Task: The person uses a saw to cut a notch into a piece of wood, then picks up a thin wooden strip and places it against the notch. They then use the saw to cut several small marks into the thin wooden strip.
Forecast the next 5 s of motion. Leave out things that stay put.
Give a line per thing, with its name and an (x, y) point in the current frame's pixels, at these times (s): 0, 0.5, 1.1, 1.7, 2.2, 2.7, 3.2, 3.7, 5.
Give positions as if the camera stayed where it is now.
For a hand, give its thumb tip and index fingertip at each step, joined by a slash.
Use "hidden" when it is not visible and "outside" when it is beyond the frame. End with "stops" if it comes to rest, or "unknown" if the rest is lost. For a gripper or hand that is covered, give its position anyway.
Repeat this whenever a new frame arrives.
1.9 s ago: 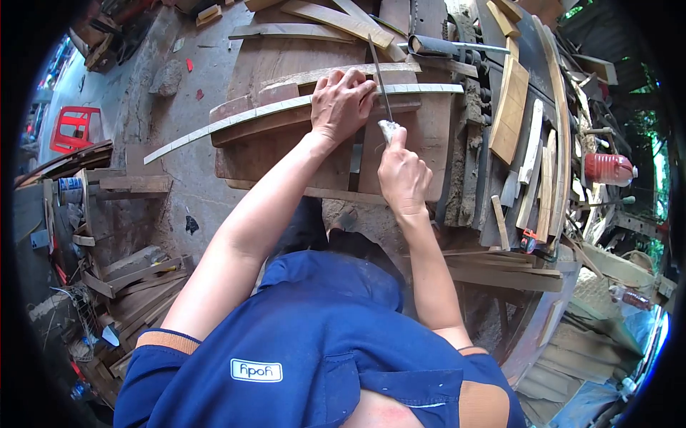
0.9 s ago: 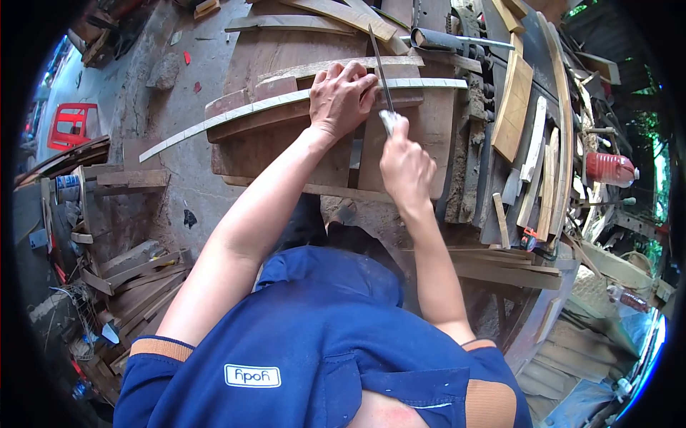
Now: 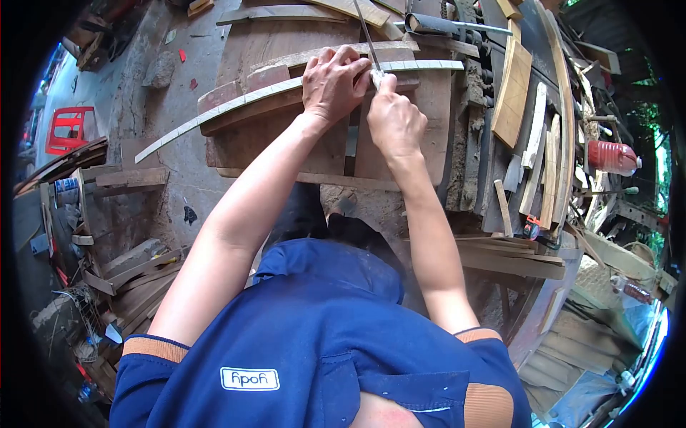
hand saw with white wrapped handle: (375, 59) (383, 84) (375, 57) (380, 78) (374, 57) (381, 71) (385, 79) (377, 55) (384, 71)
right hand: (387, 98)/(392, 91) (393, 123)/(400, 115) (386, 92)/(390, 87) (394, 118)/(399, 108) (388, 93)/(392, 87) (390, 110)/(398, 105) (396, 120)/(402, 115) (388, 89)/(394, 84) (396, 111)/(402, 105)

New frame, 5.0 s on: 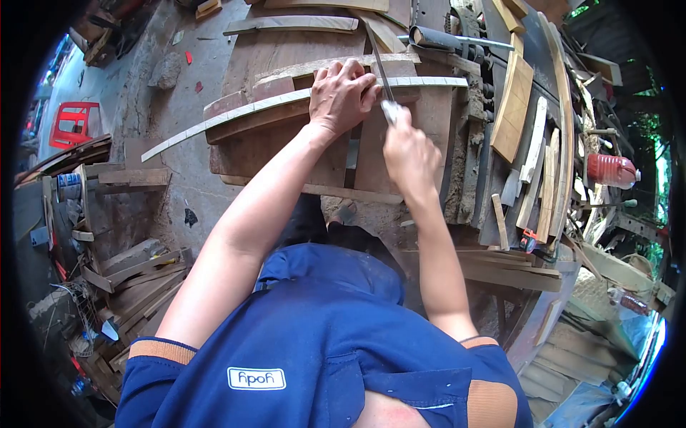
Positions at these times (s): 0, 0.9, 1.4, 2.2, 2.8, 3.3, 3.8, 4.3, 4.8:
hand saw with white wrapped handle: (386, 87) (388, 88) (384, 75) (388, 91) (384, 79) (386, 85) (393, 106) (388, 90) (385, 78)
right hand: (396, 126)/(403, 121) (398, 126)/(404, 122) (393, 109)/(400, 106) (397, 130)/(403, 124) (393, 113)/(400, 109) (396, 121)/(401, 119) (402, 148)/(408, 143) (397, 127)/(404, 125) (395, 113)/(401, 111)

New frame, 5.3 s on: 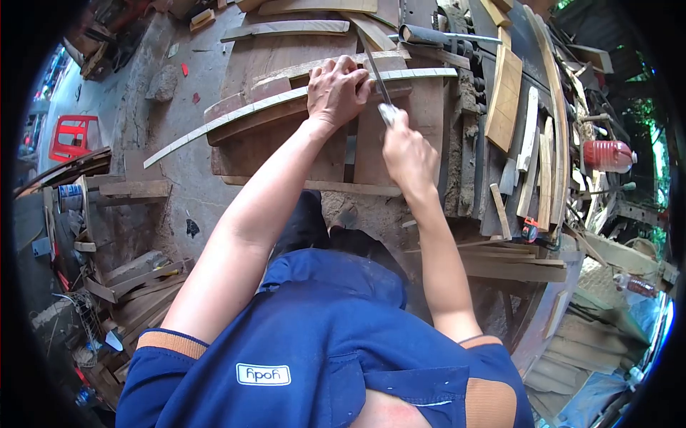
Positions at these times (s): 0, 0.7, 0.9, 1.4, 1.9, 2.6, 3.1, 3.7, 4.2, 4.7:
hand saw with white wrapped handle: (384, 91) (376, 72) (383, 89) (375, 71) (376, 70) (377, 72) (377, 71) (388, 93) (380, 76) (382, 79)
right hand: (393, 124)/(400, 120) (389, 106)/(395, 103) (395, 124)/(401, 121) (386, 102)/(393, 101) (388, 100)/(394, 102) (387, 100)/(394, 103) (388, 101)/(395, 102) (398, 128)/(404, 126) (390, 108)/(397, 107) (390, 111)/(397, 112)

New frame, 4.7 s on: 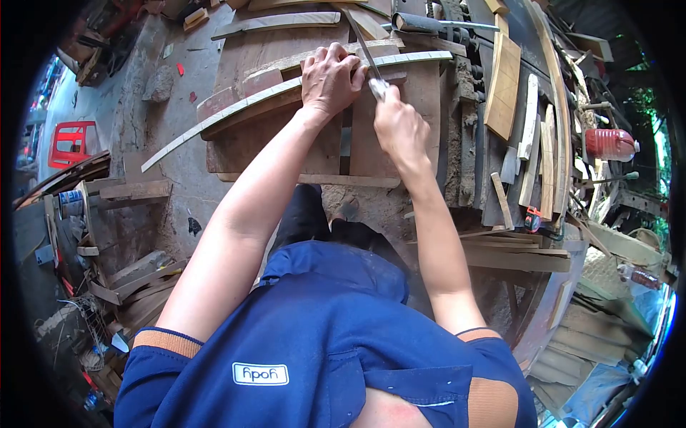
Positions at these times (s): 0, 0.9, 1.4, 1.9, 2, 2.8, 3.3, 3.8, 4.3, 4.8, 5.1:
hand saw with white wrapped handle: (374, 68) (380, 83) (377, 73) (366, 53) (370, 59) (374, 66) (380, 78) (372, 63) (370, 59) (377, 74) (370, 59)
right hand: (384, 101)/(392, 102) (389, 118)/(398, 119) (389, 104)/(397, 108) (381, 80)/(385, 81) (384, 88)/(389, 88) (387, 99)/(394, 100) (391, 113)/(398, 115) (385, 90)/(391, 94) (382, 86)/(388, 89) (389, 107)/(397, 110) (380, 86)/(389, 89)

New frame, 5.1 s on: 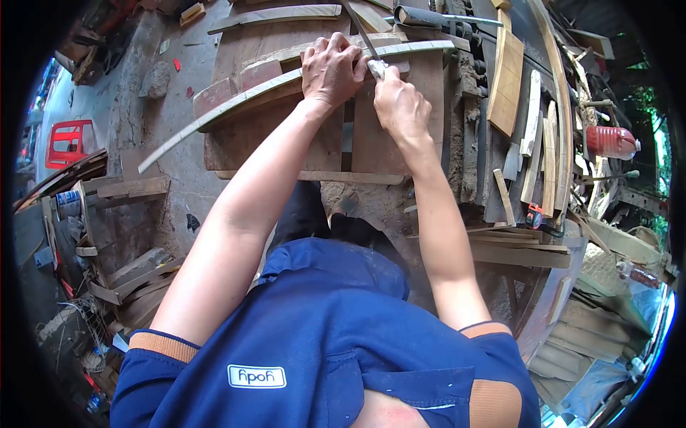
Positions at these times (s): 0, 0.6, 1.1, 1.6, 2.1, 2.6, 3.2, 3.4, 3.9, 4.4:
hand saw with white wrapped handle: (373, 52) (383, 71) (375, 57) (377, 59) (377, 64) (384, 73) (373, 53) (381, 67) (374, 51) (390, 67)
right hand: (384, 80)/(392, 83) (391, 103)/(399, 106) (388, 91)/(395, 93) (388, 92)/(397, 95) (388, 96)/(396, 99) (393, 108)/(401, 112) (386, 81)/(391, 86) (392, 102)/(398, 105) (387, 77)/(395, 79) (397, 99)/(404, 104)

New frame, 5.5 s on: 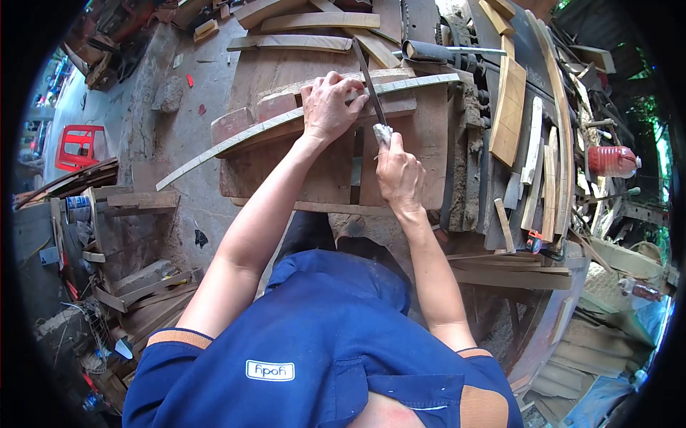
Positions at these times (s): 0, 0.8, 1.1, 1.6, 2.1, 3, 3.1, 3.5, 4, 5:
hand saw with white wrapped handle: (378, 110) (382, 114) (380, 113) (383, 116) (378, 106) (381, 114) (375, 99) (371, 94) (382, 117) (377, 105)
right hand: (383, 146)/(391, 143) (387, 146)/(396, 148) (390, 149)/(397, 148) (389, 150)/(398, 149) (392, 136)/(394, 135) (394, 139)/(397, 135) (391, 131)/(393, 130) (383, 124)/(389, 122) (396, 147)/(398, 146) (387, 137)/(393, 131)

